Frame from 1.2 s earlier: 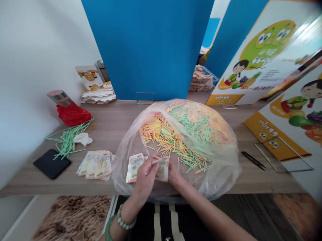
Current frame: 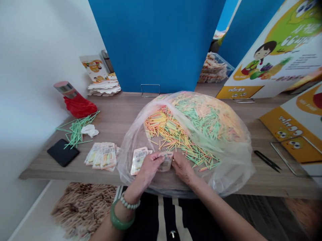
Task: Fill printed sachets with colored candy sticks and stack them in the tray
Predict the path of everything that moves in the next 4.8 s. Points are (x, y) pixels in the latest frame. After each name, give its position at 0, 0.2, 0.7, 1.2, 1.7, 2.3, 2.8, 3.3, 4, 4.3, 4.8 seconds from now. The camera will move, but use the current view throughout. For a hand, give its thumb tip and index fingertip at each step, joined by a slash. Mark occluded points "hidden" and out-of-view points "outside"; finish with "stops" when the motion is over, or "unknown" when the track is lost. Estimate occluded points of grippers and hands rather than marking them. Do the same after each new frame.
printed sachet: (165, 161) (162, 163) (168, 166) (167, 170) (166, 165) (170, 161) (159, 168) (163, 180) (159, 173) (160, 161) (166, 161)
bunch of colored candy sticks: hidden (174, 153) (184, 141) (177, 151) (174, 151) (171, 158) hidden hidden hidden hidden hidden
left hand: (167, 158)/(168, 160) (167, 159)/(166, 160) (172, 164)/(166, 167) (173, 165)/(169, 167) (172, 161)/(169, 165) (172, 153)/(175, 154) (159, 163)/(161, 163) (162, 180)/(164, 184) (159, 170)/(164, 166) (160, 159)/(164, 158) (164, 161)/(162, 169)
right hand: (172, 159)/(167, 158) (175, 156)/(172, 157) (183, 137)/(183, 140) (176, 146)/(174, 151) (173, 149)/(171, 152) (171, 149)/(167, 151) (176, 166)/(177, 166) (168, 157)/(165, 148) (180, 145)/(177, 144) (182, 145)/(179, 148) (181, 154)/(176, 153)

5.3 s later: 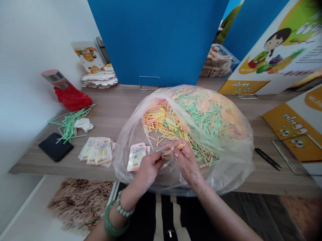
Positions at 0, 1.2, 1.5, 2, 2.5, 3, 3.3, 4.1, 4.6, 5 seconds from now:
printed sachet: (167, 161) (161, 169) (164, 166) (163, 172) (160, 162) (166, 156) (166, 157) (164, 163) (167, 156) (166, 156)
bunch of colored candy sticks: (175, 149) (166, 157) (168, 155) (165, 159) (163, 153) (166, 153) hidden hidden hidden hidden
left hand: (164, 161)/(165, 166) (166, 163)/(167, 168) (169, 164)/(168, 168) (168, 164)/(169, 167) (163, 157)/(163, 146) (172, 160)/(172, 156) (172, 159)/(171, 159) (171, 162)/(173, 159) (167, 156)/(170, 148) (161, 151)/(166, 154)
right hand: (172, 147)/(170, 149) (159, 159)/(158, 157) (166, 154)/(162, 154) (163, 158)/(159, 158) (167, 161)/(165, 163) (173, 155)/(168, 156) (170, 153)/(167, 146) (165, 156)/(162, 158) (171, 157)/(169, 159) (167, 162)/(166, 157)

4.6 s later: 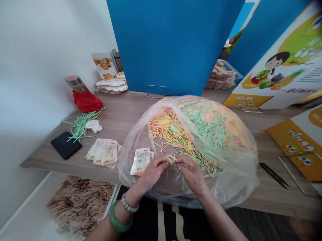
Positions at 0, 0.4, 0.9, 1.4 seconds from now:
printed sachet: (171, 162) (170, 162) (116, 149) hidden
pile of filled sachets: (104, 152) (104, 152) (104, 152) (110, 153)
left hand: (171, 162)/(174, 155) (166, 157)/(170, 160) (113, 149)/(117, 151) (97, 146)/(95, 145)
right hand: (176, 163)/(173, 166) (171, 168)/(170, 164) (142, 175)/(142, 173) (110, 180)/(101, 183)

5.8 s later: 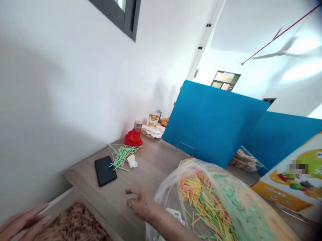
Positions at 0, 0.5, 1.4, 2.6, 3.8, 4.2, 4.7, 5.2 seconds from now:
stack of empty sachets: (174, 217) (174, 217) (174, 217) (174, 217) (174, 217) (174, 217) (169, 233) (186, 233)

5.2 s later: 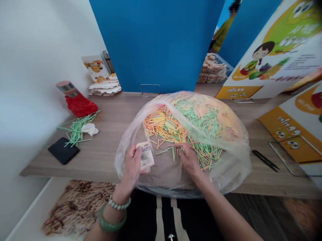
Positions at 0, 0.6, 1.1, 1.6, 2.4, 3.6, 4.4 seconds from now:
stack of empty sachets: (145, 157) (137, 158) stops
printed sachet: hidden (161, 163) (160, 158) (162, 162) (161, 161) (114, 169) (106, 160)
bunch of green candy sticks: (182, 150) (177, 156) (174, 162) (179, 145) (167, 150) hidden hidden
left hand: (142, 148)/(143, 149) (164, 158)/(165, 156) (160, 157)/(161, 157) (161, 158)/(160, 164) (168, 160)/(165, 164) (112, 160)/(116, 163) (132, 157)/(137, 160)
right hand: (179, 149)/(175, 146) (174, 156)/(171, 157) (171, 162)/(166, 161) (173, 143)/(173, 144) (161, 150)/(161, 154) (147, 168)/(142, 170) (145, 166)/(138, 161)

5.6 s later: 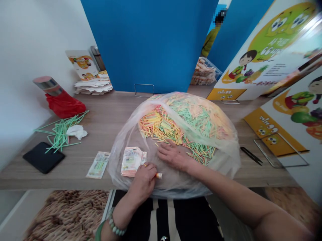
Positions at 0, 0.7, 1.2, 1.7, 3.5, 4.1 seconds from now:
printed sachet: (157, 175) (170, 175) (171, 176) (171, 176) (172, 163) (153, 157)
bunch of colored candy sticks: hidden hidden hidden (180, 137) hidden (167, 159)
left hand: (153, 175)/(157, 180) (167, 177)/(169, 180) (166, 177)/(169, 181) (166, 177)/(170, 181) (166, 164)/(174, 159) (156, 155)/(155, 153)
right hand: (163, 155)/(158, 153) (172, 143)/(172, 138) (173, 137)/(172, 136) (181, 133)/(179, 135) unknown

